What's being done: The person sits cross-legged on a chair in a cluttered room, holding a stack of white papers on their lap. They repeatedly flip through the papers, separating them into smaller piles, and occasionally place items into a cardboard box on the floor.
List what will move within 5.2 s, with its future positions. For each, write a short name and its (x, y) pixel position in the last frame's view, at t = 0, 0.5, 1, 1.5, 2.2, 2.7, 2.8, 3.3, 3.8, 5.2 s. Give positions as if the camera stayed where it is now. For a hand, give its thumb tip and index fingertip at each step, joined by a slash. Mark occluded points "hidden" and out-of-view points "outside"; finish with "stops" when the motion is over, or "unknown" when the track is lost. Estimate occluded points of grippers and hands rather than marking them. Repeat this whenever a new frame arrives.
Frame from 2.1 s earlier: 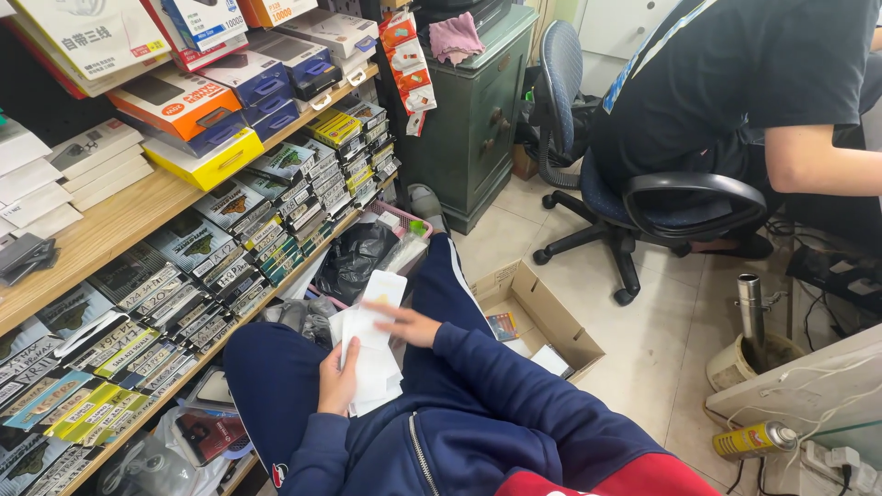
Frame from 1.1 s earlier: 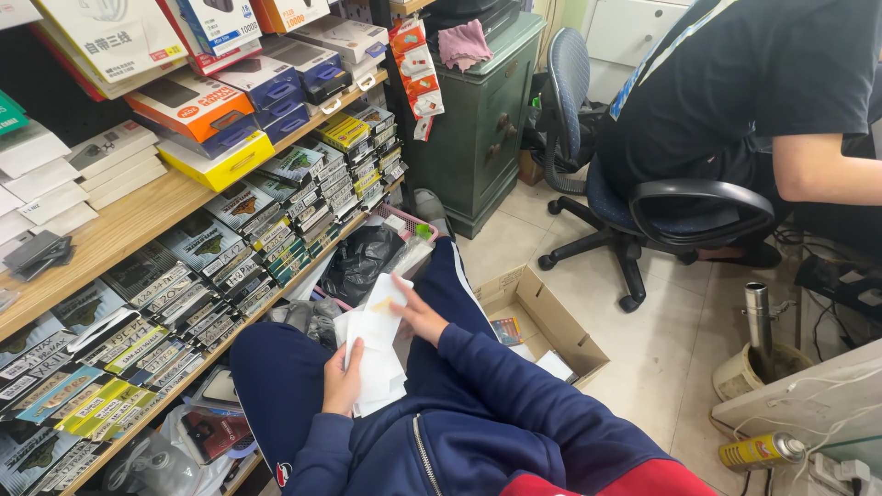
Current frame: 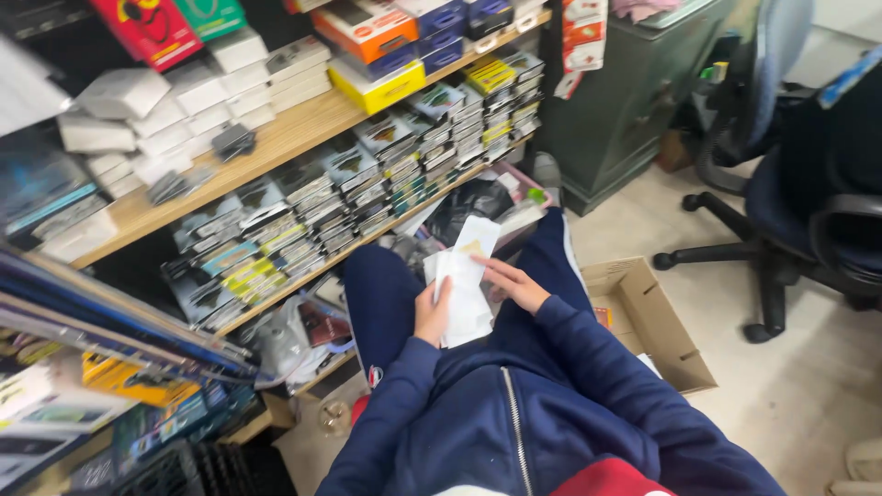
white sheet with yellow triangle: (474, 247) (480, 250) (487, 252) (489, 256) (490, 256) (483, 252) (485, 253) (471, 247) (493, 258) (482, 254)
left hand: (450, 278)/(452, 275) (457, 278)/(460, 277) (460, 279)/(463, 280) (463, 279)/(466, 279) (465, 282)/(468, 281) (461, 277)/(466, 278) (461, 279)/(465, 279) (452, 274)/(454, 272) (464, 284)/(466, 282) (457, 279)/(461, 279)
right hand: (485, 271)/(477, 261) (501, 253)/(500, 235) (486, 270)/(477, 255) (470, 293)/(458, 275) (482, 274)/(476, 259) (473, 288)/(460, 275) (484, 269)/(475, 260) (474, 289)/(461, 281) (502, 251)/(510, 228) (471, 294)/(459, 277)

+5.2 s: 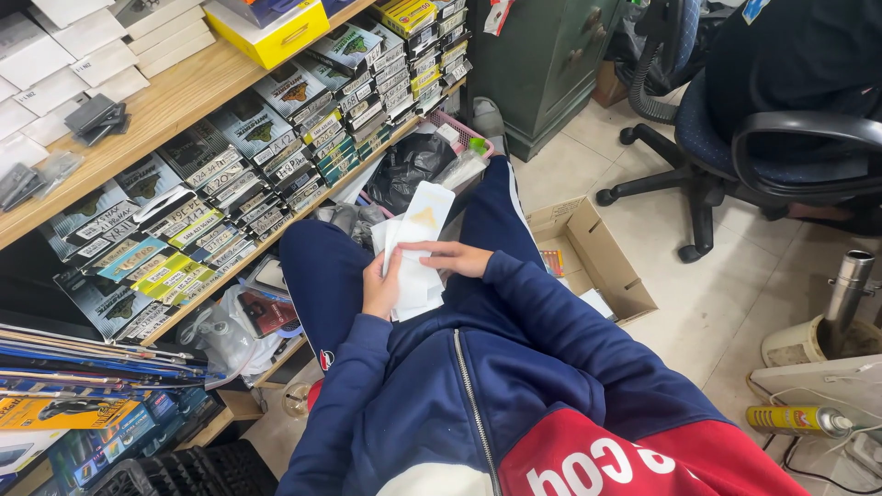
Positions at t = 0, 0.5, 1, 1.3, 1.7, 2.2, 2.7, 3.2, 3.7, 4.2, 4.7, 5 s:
right hand: (417, 260)/(403, 245) (423, 242)/(413, 227) (449, 206)/(452, 183) (421, 258)/(407, 243) (442, 211)/(447, 183) (442, 212)/(441, 191) (428, 234)/(418, 224) (427, 254)/(414, 245) (447, 207)/(452, 182) (426, 232)/(417, 216) (418, 266)/(402, 248) (418, 258)/(405, 257)

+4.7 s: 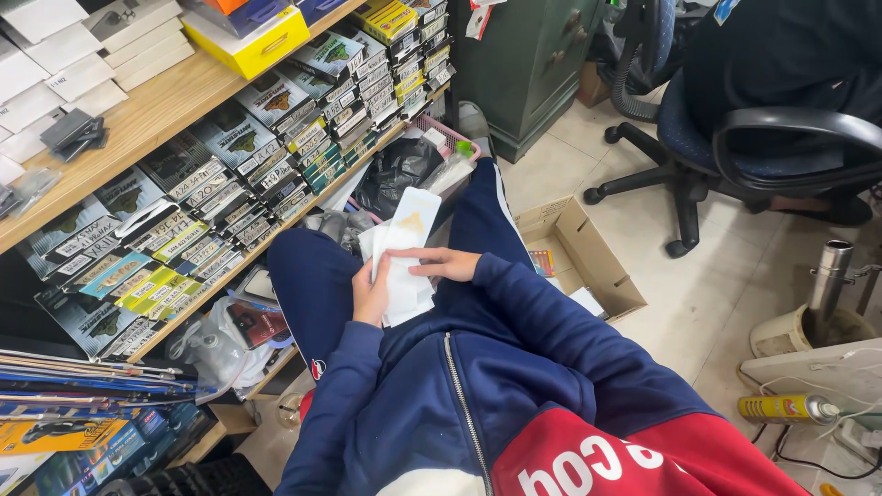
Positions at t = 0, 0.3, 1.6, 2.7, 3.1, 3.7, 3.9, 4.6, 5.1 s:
white sheet with yellow triangle: (411, 222) (405, 219) (423, 224) (430, 198) (420, 224) (407, 268) (403, 270) (539, 211) (572, 302)
left hand: (389, 253)/(392, 250) (387, 250)/(388, 247) (405, 257)/(409, 259) (404, 254)/(407, 258) (406, 254)/(411, 257) (391, 256)/(398, 255) (390, 258)/(393, 255) (421, 266)/(419, 255) (419, 265)/(420, 257)
right hand: (408, 270)/(391, 253) (408, 262)/(395, 261) (425, 228)/(424, 220) (438, 207)/(435, 202) (427, 223)/(424, 208) (417, 247)/(411, 235) (413, 249)/(406, 236) (573, 204)/(574, 195) (599, 290)/(601, 280)

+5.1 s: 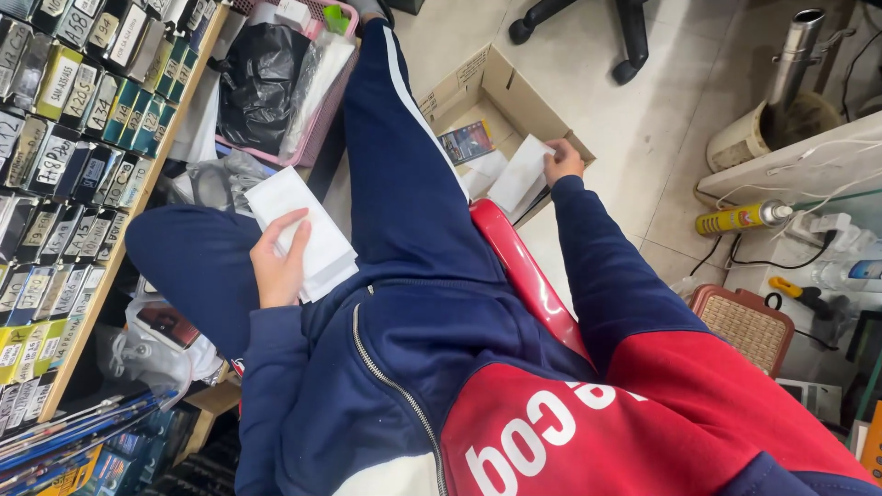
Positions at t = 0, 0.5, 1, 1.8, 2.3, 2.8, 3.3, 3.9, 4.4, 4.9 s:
white sheet with yellow triangle: (298, 223) (292, 222) (293, 214) (306, 206) (315, 214) (307, 162) (310, 141) (279, 171) (301, 156) (302, 167)
left hand: (309, 221)/(307, 209) (301, 222)/(300, 211) (291, 224)/(281, 204) (287, 210)/(289, 200) (300, 214)/(300, 202) (295, 211)/(299, 205) (283, 210)/(291, 203) (271, 213)/(277, 205) (277, 216)/(282, 209) (281, 216)/(285, 207)
right hand: (546, 154)/(546, 142) (547, 172)/(546, 160) (321, 127)/(307, 117) (303, 164)/(293, 156) (313, 164)/(311, 171) (304, 145)/(312, 143) (319, 115)/(321, 118) (282, 213)/(266, 206) (298, 169)/(296, 158) (300, 163)/(295, 130)

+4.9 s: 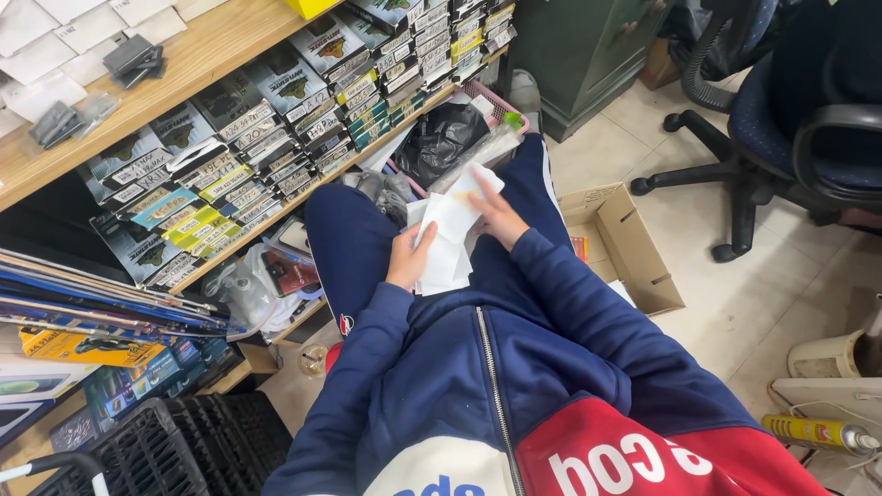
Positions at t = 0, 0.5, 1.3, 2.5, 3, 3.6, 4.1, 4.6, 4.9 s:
right hand: (469, 196)/(473, 174) (470, 192)/(478, 168) (444, 229)/(432, 217) (470, 192)/(481, 161) (452, 207)/(447, 188) (450, 215)/(437, 201) (442, 229)/(430, 216) (443, 228)/(433, 211) (461, 200)/(458, 182)

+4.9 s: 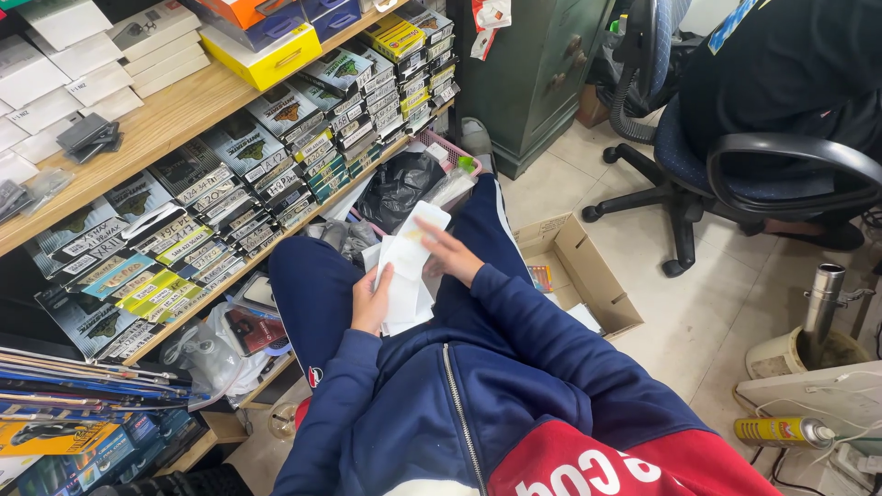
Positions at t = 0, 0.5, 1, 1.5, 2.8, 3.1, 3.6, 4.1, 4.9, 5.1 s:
right hand: (421, 240)/(418, 223) (407, 279)/(390, 271) (431, 227)/(429, 210) (411, 256)/(401, 244) (411, 251)/(403, 240) (423, 241)/(424, 216) (419, 252)/(409, 256) (405, 274)/(394, 254) (423, 237)/(421, 236) (435, 228)/(433, 229)

